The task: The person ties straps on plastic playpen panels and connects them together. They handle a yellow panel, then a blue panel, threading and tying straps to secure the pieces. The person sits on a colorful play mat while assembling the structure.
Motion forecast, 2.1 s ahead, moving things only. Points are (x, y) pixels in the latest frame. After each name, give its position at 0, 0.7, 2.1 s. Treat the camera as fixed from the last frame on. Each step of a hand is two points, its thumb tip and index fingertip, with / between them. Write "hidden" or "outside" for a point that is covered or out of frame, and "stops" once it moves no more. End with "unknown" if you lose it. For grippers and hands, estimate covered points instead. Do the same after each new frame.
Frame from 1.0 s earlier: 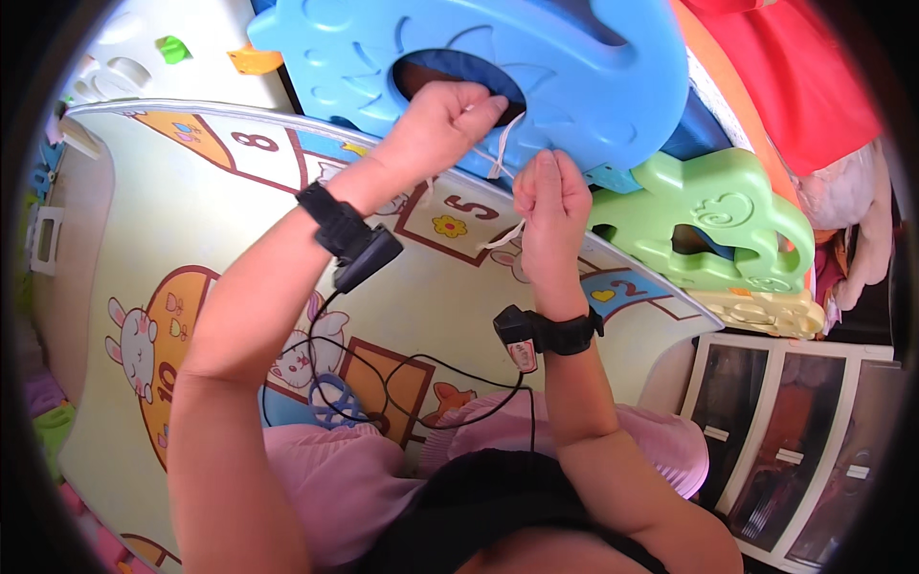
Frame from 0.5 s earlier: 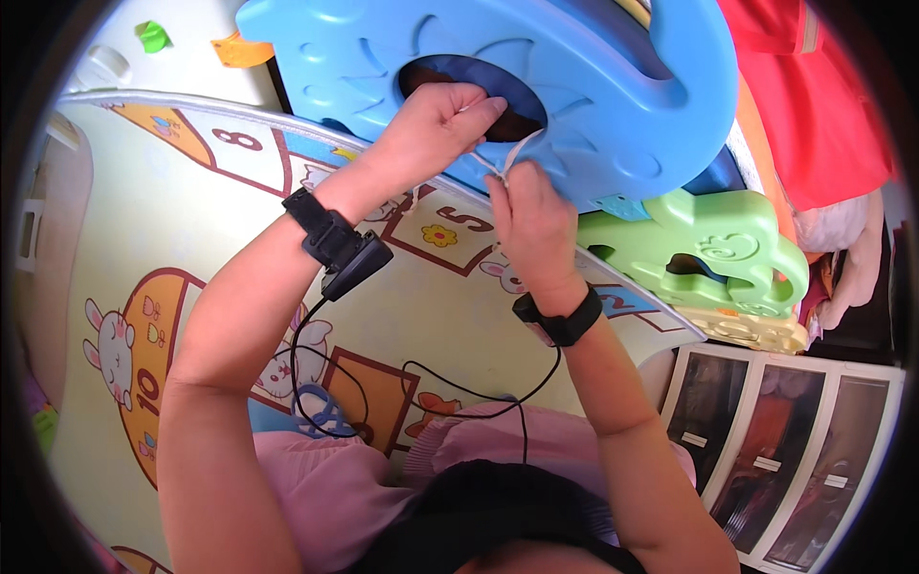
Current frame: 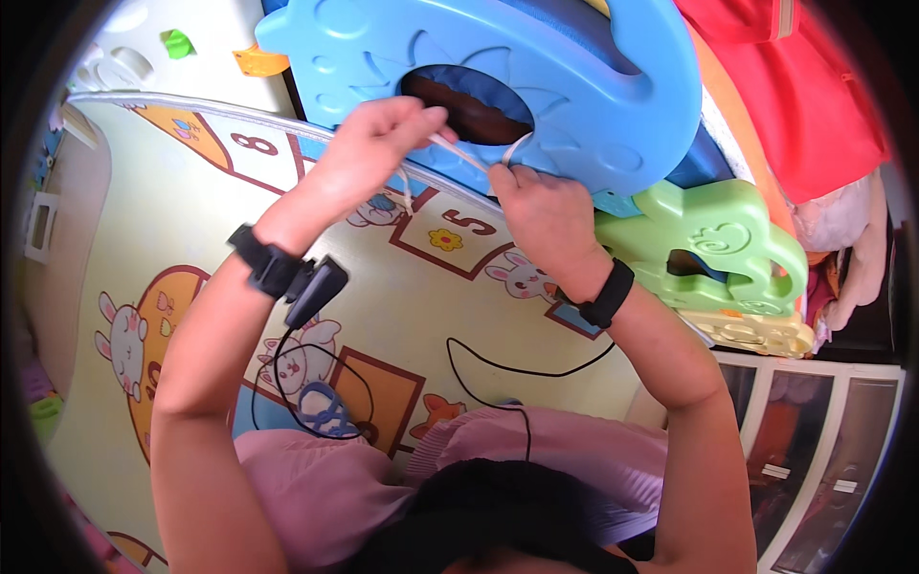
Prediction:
white strap: (467, 158) (456, 173) (434, 180)
left hand: (436, 112)/(420, 149) (417, 158)/(461, 131) (403, 102)/(444, 95)
right hand: (510, 189)/(510, 189) (490, 201)/(495, 204) (492, 195)/(496, 201)

